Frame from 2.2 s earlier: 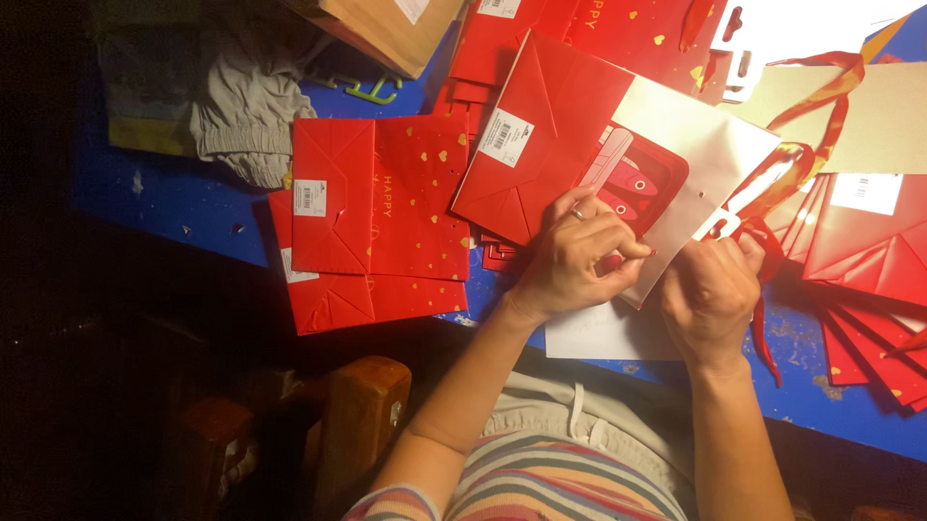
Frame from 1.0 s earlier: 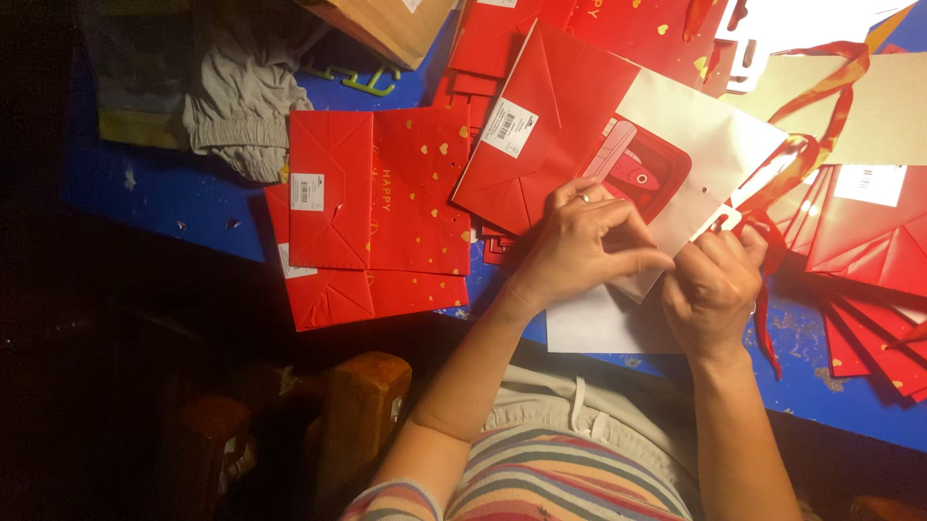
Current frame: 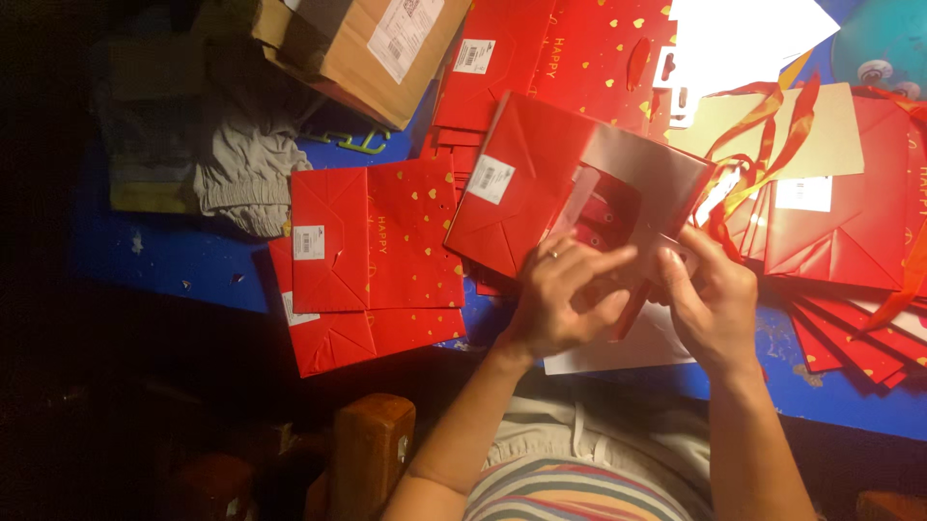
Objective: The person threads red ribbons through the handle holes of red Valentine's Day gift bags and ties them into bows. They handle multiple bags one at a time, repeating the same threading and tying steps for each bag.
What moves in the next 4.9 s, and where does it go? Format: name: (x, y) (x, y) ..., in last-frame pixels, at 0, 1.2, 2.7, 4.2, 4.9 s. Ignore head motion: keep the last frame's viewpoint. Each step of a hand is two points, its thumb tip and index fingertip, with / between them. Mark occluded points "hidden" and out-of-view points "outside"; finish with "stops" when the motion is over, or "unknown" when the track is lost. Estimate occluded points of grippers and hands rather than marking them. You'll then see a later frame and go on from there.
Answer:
white and red Packed with Love gift bag: (577, 207) (544, 228) (564, 231) (567, 230) (553, 238)
red satin ribbon: hidden (626, 260) (649, 289) (623, 273) (683, 311)
left hand: (617, 296)/(624, 254) (622, 266)/(612, 262) (597, 270)/(588, 270) (626, 275)/(628, 259) (641, 277)/(636, 255)
right hand: (662, 251)/(667, 224) (678, 280)/(679, 248) (684, 309)/(649, 295) (649, 279)/(649, 271) (639, 286)/(638, 270)

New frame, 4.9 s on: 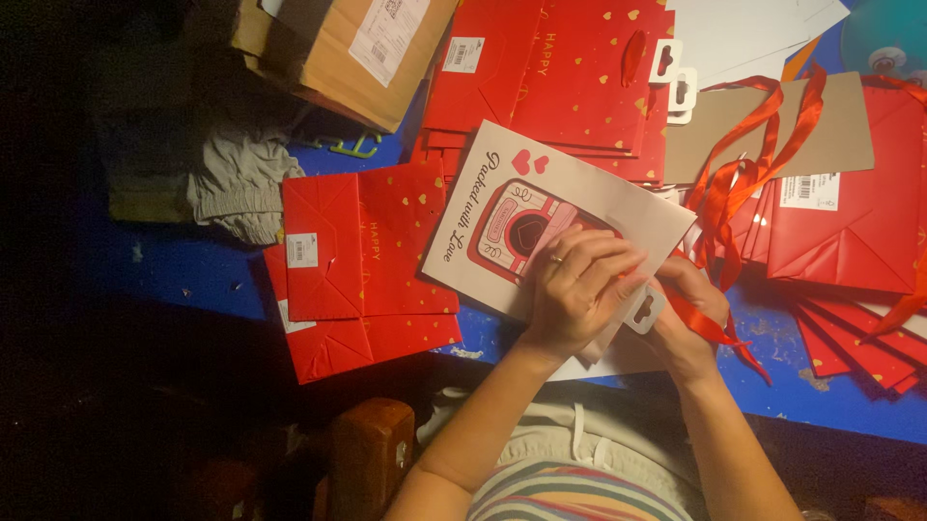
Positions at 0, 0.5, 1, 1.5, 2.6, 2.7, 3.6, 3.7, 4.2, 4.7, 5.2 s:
red satin ribbon: (688, 310) (674, 297) (623, 267) (605, 272) (598, 273) (598, 273) (606, 255) (602, 255) (601, 257) (593, 249) (593, 246)
left hand: (644, 276)/(638, 254) (630, 277)/(619, 245) (628, 275)/(618, 249) (631, 276)/(616, 249) (622, 262)/(609, 253) (621, 262)/(609, 253) (631, 304)/(611, 292) (628, 294)/(602, 290) stops
right hand: (643, 283)/(642, 267) (641, 280)/(640, 266) (640, 277)/(641, 265) (641, 276)/(638, 264) (641, 273)/(639, 265) (642, 273)/(640, 265) (655, 271)/(651, 247) (646, 287)/(638, 260) (626, 297)/(627, 283) stops

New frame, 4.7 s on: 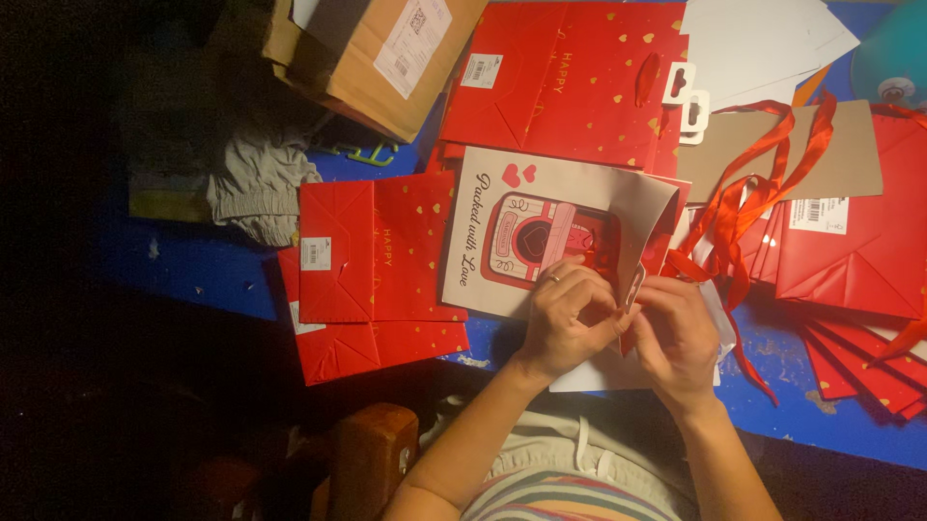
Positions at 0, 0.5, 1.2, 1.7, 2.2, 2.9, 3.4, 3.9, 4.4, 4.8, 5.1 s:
red satin ribbon: (600, 263) (600, 261) (604, 257) (601, 260) (610, 261) (611, 263) (611, 260) (612, 260) (617, 257) (620, 260) (626, 259)
left hand: (631, 311)/(605, 310) (630, 313)/(607, 311) (635, 310)/(611, 313) (635, 314)/(609, 314) (638, 313)/(614, 313) (637, 313)/(612, 313) (635, 317)/(608, 313) (633, 317)/(614, 310) (635, 318)/(616, 311) (643, 329)/(624, 312) (629, 308)/(636, 290)
right hand: (634, 312)/(641, 292) (634, 316)/(639, 296) (632, 314)/(639, 295) (626, 318)/(640, 285) (655, 311)/(676, 289) (659, 306)/(685, 291) (637, 316)/(645, 300) (628, 317)/(639, 288) (656, 313)/(679, 290) (641, 315)/(648, 302) (653, 303)/(659, 294)

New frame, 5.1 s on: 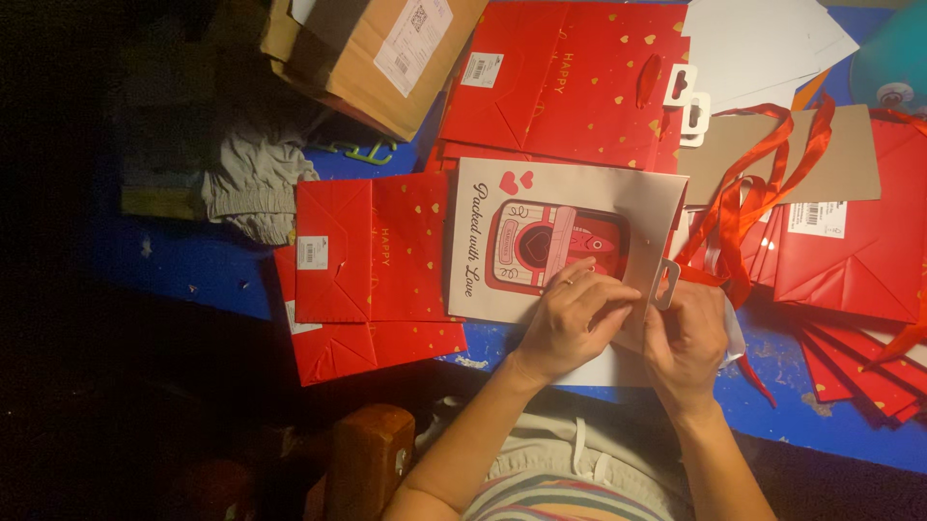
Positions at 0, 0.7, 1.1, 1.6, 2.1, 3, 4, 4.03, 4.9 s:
white and red Packed with Love gift bag: (562, 249) (560, 249) (551, 250) (535, 256) (534, 255) (524, 255) (529, 276) (522, 275) (368, 317)
red satin ribbon: (623, 260) (620, 263) (610, 263) (593, 255) (593, 255) (712, 319) (780, 309) stops
left hand: (626, 309)/(633, 291) (615, 321)/(618, 308) (614, 317)/(605, 319) (601, 316)/(595, 311) (605, 310)/(597, 298) (601, 305)/(591, 294) (668, 395)/(651, 406) (654, 416)/(645, 423) (544, 283)/(541, 290)
right hand: (650, 304)/(656, 295) (648, 308)/(652, 294) (644, 315)/(643, 300) (616, 317)/(625, 305) (615, 321)/(624, 302) (685, 311)/(692, 307) (597, 373)/(600, 327) (592, 375)/(595, 332) (570, 262)/(555, 232)

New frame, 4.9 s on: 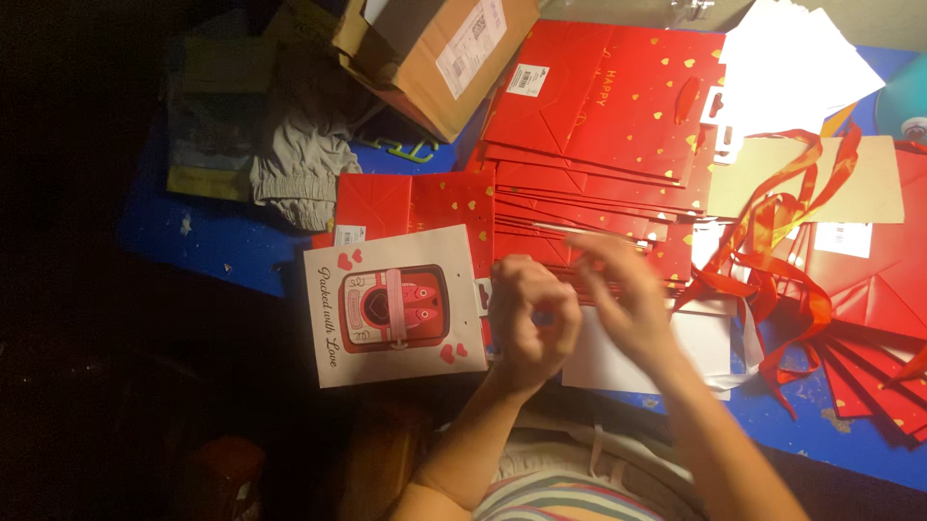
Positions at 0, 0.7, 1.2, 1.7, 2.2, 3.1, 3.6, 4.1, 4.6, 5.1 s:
red gift bag with gold hearts: (601, 101) (602, 102) (590, 148) (581, 270) (579, 275) (591, 280) (595, 282) (592, 282) (593, 284) (589, 291)
red satin ribbon: (687, 100) (681, 123) (685, 166) (670, 266) (668, 268) (665, 307) (668, 293) (666, 298) (671, 311) (656, 303)
left hand: (565, 289)/(563, 294) (619, 296)/(617, 293) (636, 320)/(638, 314) (667, 280)/(657, 246) (660, 285)/(638, 289) (662, 325)/(643, 325) (658, 308)/(644, 311) (659, 315)/(644, 316) (664, 333)/(647, 334) (646, 317)/(633, 322)
right hand: (588, 274)/(576, 243) (651, 187)/(649, 167) (680, 237)/(671, 220) (684, 287)/(690, 261) (684, 282)/(686, 266) (685, 318)/(686, 293) (712, 316)/(722, 288) (659, 319)/(674, 290) (665, 326)/(675, 292) (684, 315)/(682, 323)

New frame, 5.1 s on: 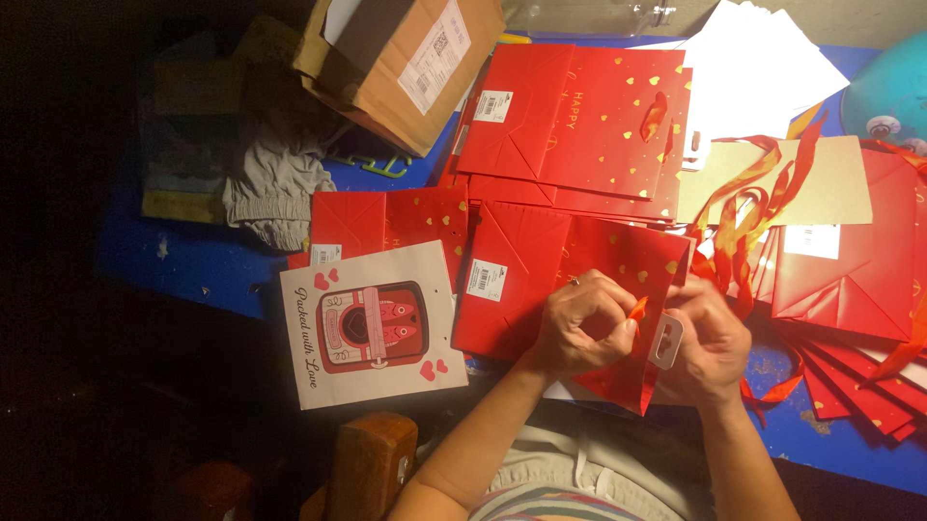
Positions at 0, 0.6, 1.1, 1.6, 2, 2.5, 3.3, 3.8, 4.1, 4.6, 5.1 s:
red satin ribbon: (637, 308) (641, 310) (617, 302) (607, 302) (608, 303) (605, 303) (601, 296) (602, 297) (606, 303) (611, 293) (618, 300)
left hand: (631, 321)/(618, 326) (629, 317)/(615, 326) (647, 303)/(641, 284) (635, 289)/(623, 284) (635, 291)/(627, 286) (639, 298)/(631, 282) (633, 291)/(618, 279) (640, 295)/(624, 288) (644, 297)/(637, 287) (619, 292)/(628, 279) (642, 298)/(640, 283)
right hand: (671, 316)/(669, 324) (666, 307)/(665, 295) (657, 307)/(662, 290) (655, 303)/(656, 285) (658, 306)/(659, 285) (652, 312)/(657, 285) (648, 308)/(655, 286) (649, 308)/(656, 284) (653, 306)/(658, 283) (649, 304)/(652, 286) (662, 299)/(664, 286)

